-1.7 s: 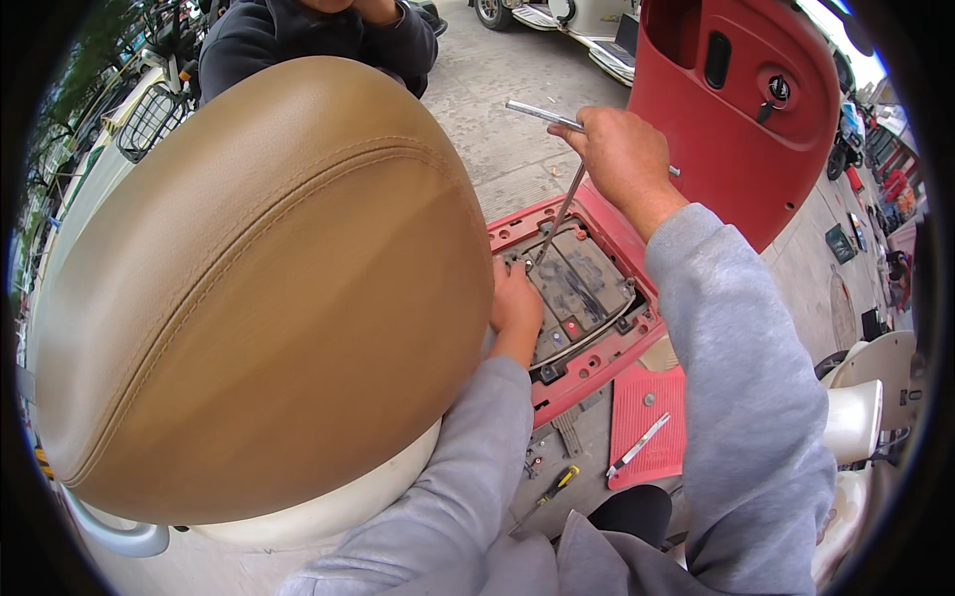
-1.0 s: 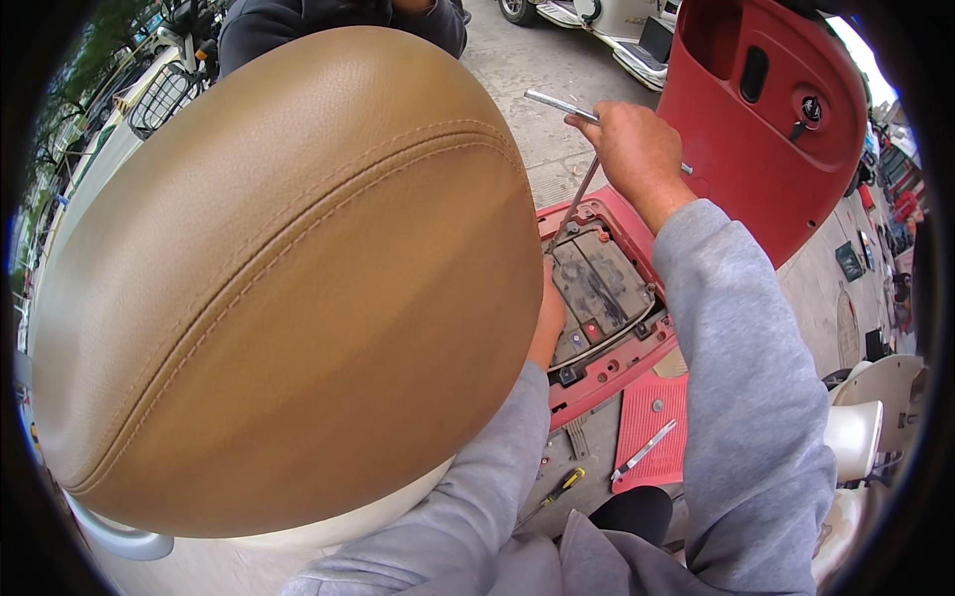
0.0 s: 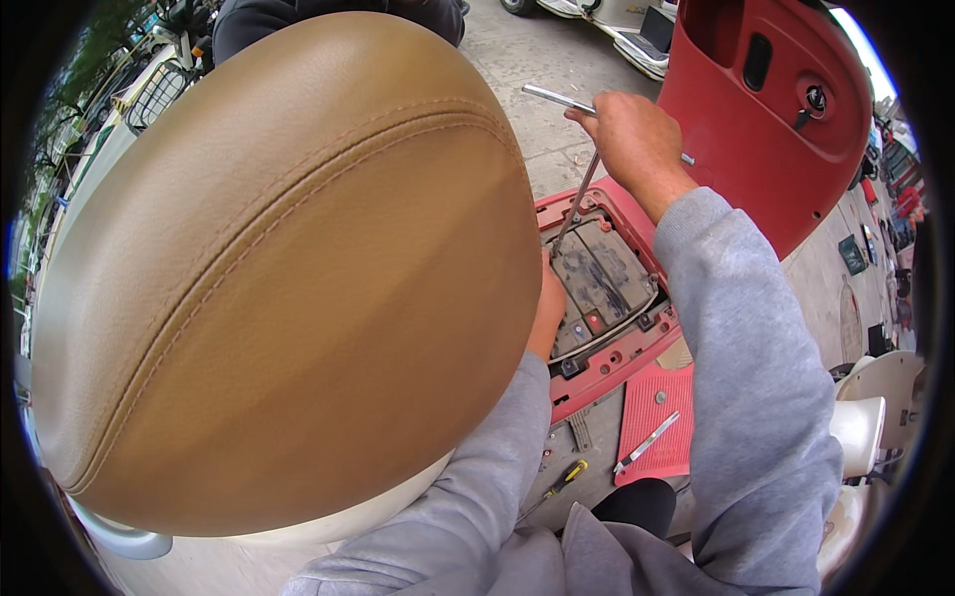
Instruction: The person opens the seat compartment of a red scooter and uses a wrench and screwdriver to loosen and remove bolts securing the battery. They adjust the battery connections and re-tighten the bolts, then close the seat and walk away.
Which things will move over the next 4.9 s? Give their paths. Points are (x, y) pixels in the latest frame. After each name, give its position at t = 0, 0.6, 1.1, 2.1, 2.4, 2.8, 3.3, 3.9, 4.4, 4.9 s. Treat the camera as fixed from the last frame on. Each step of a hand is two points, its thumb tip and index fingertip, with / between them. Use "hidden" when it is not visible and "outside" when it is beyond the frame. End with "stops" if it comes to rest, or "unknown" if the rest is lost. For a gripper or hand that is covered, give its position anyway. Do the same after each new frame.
silver T-handle socket wrench: (586, 179) (575, 171) (564, 180) (684, 195) (751, 412) (674, 449) (648, 460) stops
yellow and black screwdriver: (557, 487) (557, 487) (557, 487) (557, 487) (557, 487) (557, 487) (551, 490) (757, 322) (637, 210) (598, 194)
left hand: (547, 267)/(544, 251) (547, 270)/(544, 254) (546, 270)/(545, 255) (542, 271)/(524, 240) (578, 279)/(568, 245) (609, 300)/(602, 273) (613, 523)/(623, 488) (547, 540)/(569, 522) (506, 551)/(528, 531) (535, 500)/(544, 440)
right hand: (568, 117)/(608, 129) (571, 115)/(590, 120) (559, 109)/(572, 123) (726, 130)/(744, 151) (762, 455)/(743, 453) (638, 471)/(630, 466) (553, 461)/(578, 454) (779, 275)/(774, 263) (629, 150)/(621, 170) (560, 148)/(592, 136)

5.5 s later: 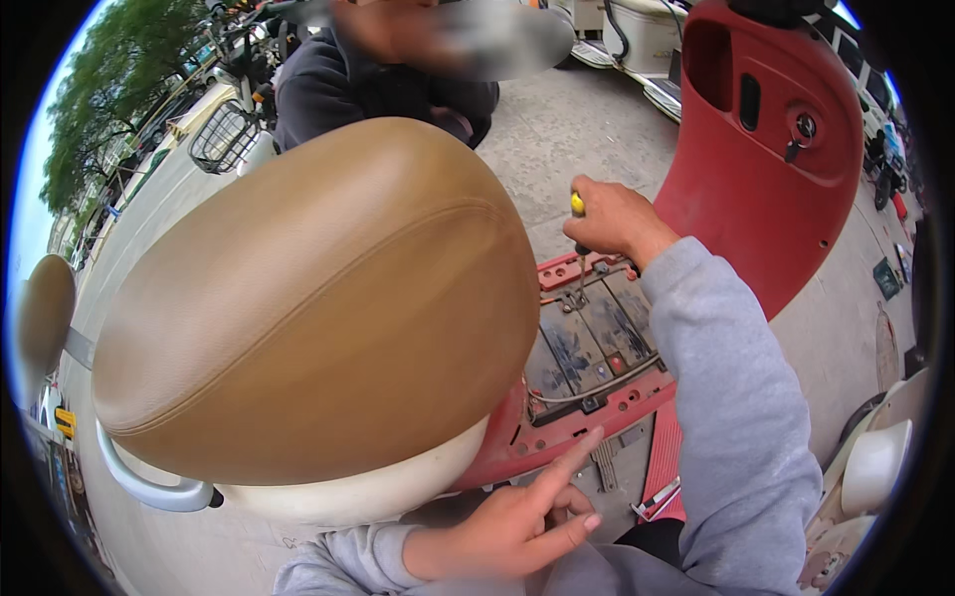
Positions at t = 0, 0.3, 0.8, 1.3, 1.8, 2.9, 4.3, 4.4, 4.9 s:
yellow and black screwdriver: (580, 243) (584, 234) (573, 240) (582, 244) (580, 244) (588, 246) (591, 258) (588, 260) (555, 249)
left hand: (590, 518)/(599, 449) (561, 527)/(568, 442) (544, 537)/(558, 466) (529, 542)/(550, 489) (518, 545)/(544, 497) (511, 543)/(539, 501) (522, 538)/(553, 501) stops
right hand: (578, 220)/(584, 200) (583, 202)/(602, 193) (581, 210)/(595, 203) (599, 216)/(609, 199) (587, 214)/(596, 199) (596, 220)/(604, 204) (612, 229)/(620, 216) (605, 229)/(617, 217) (562, 220)/(576, 208)

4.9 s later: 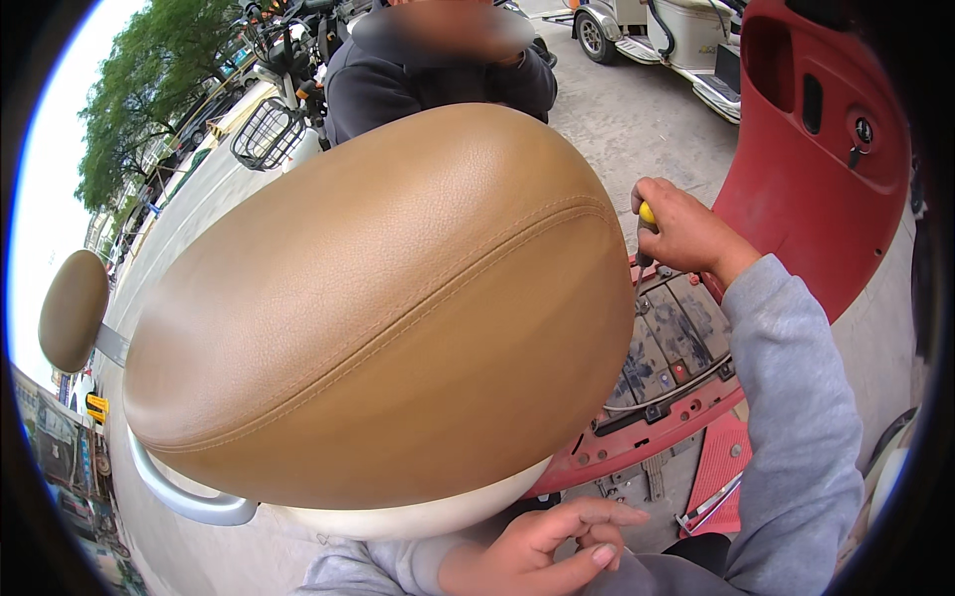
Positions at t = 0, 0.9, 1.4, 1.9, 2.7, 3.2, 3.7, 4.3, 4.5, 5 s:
left hand: (598, 554)/(630, 519) (599, 557)/(629, 523) (600, 556)/(632, 527) (602, 556)/(632, 527) (601, 559)/(633, 533) (594, 560)/(628, 534) (616, 498)/(637, 465) (602, 480)/(627, 460) (599, 478)/(625, 459) (597, 484)/(625, 493)
right hand: (636, 222)/(648, 209) (648, 230)/(658, 223) (649, 229)/(672, 222) (662, 233)/(670, 216) (662, 241)/(667, 217) (646, 231)/(652, 208) (663, 240)/(665, 224) (654, 235)/(668, 217) (656, 238)/(665, 220) (662, 239)/(669, 221)

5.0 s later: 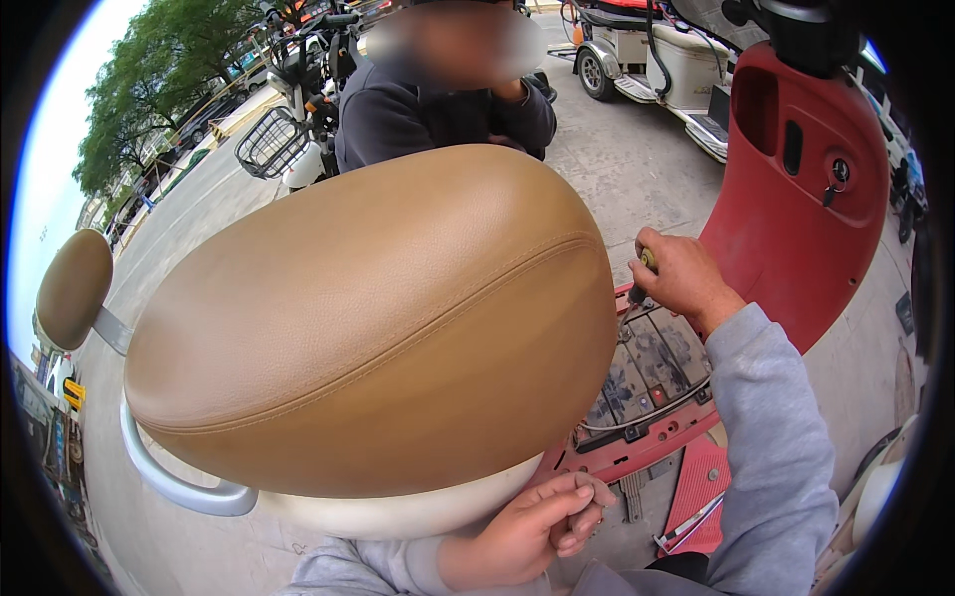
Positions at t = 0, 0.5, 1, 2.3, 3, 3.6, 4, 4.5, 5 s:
yellow and black screwdriver: (637, 294) (636, 292) (636, 292) (646, 296) (759, 438) (732, 478) (727, 471) (724, 469) (720, 470)
left hand: (581, 490)/(607, 499) (582, 492)/(605, 508) (580, 495)/(604, 509) (605, 469)/(620, 471) (629, 364)/(642, 370) (602, 317)/(594, 312) (607, 323)/(609, 320) (615, 320)/(613, 316) (619, 322)/(612, 317)
right hand: (645, 272)/(653, 255) (634, 264)/(649, 247) (642, 270)/(647, 251) (658, 282)/(648, 266) (792, 453)/(800, 440) (757, 499)/(755, 493) (754, 491)/(750, 486) stops

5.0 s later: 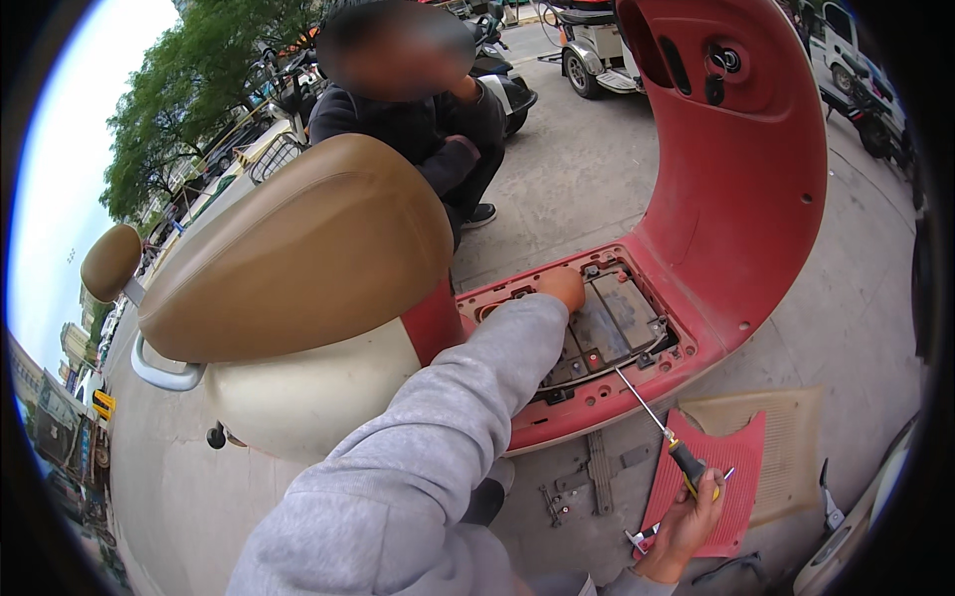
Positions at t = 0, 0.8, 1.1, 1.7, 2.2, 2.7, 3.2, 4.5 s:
yellow and black screwdriver: (677, 450) (678, 453) (681, 455) (685, 463) (679, 459) (680, 461) (750, 467) (743, 455)
left hand: (571, 295)/(568, 292) (569, 303)/(564, 298) (570, 305)/(567, 297) (563, 304)/(561, 298) (563, 294)/(562, 292) (563, 297)/(560, 292) (660, 305)/(669, 317) (509, 457)/(527, 459)
right hand: (717, 472)/(713, 468) (718, 476)/(713, 471) (719, 480)/(714, 475) (724, 488)/(719, 482) (717, 481)/(713, 478) (719, 483)/(715, 480) (764, 506)/(756, 499) (756, 477)/(742, 466)

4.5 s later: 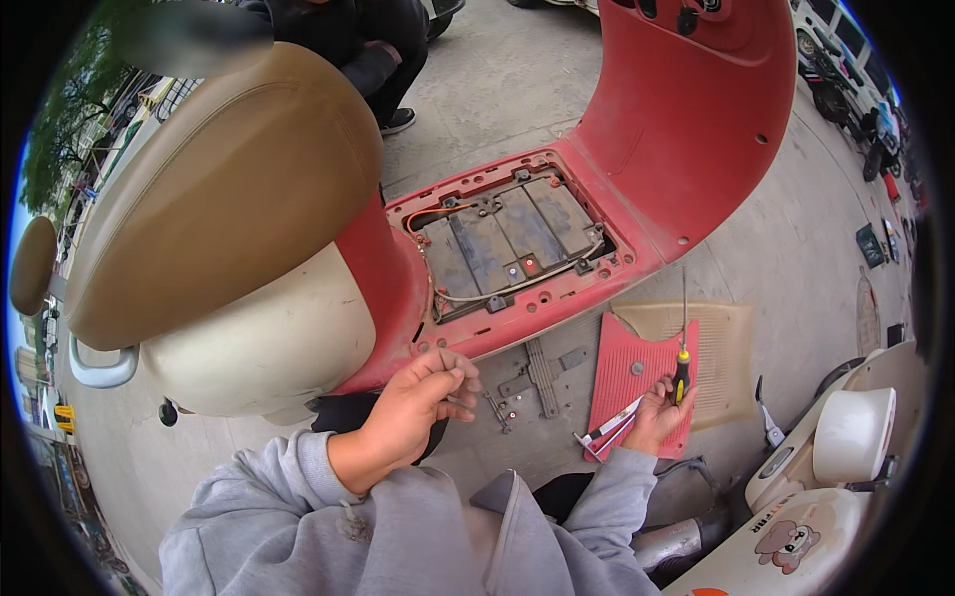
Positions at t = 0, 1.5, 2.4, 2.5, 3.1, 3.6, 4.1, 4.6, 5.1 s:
yellow and black screwdriver: (682, 364) hidden hidden hidden hidden hidden (520, 304) hidden hidden
orange battery cable: (427, 213) (456, 192) hidden hidden hidden hidden hidden (396, 202) (396, 202)
short dark battery jumper cable: (524, 182) (524, 182) (530, 179) (531, 182) (544, 164) (516, 165) (525, 171) stops
left hand: (466, 377)/(483, 377) (329, 358)/(359, 370) (337, 354)/(364, 367) (343, 358)/(369, 371) (345, 357)/(366, 372) (350, 357)/(370, 369) (345, 358)/(365, 372) (357, 363)/(374, 377) (346, 371)/(364, 384)
right hand: (697, 386)/(682, 374) (471, 198)/(481, 196) (505, 210)/(510, 202) (502, 217)/(510, 206) (563, 150)/(557, 154) (509, 149)/(516, 137) (562, 197)/(562, 201) (598, 261)/(590, 247) (541, 290)/(552, 283)

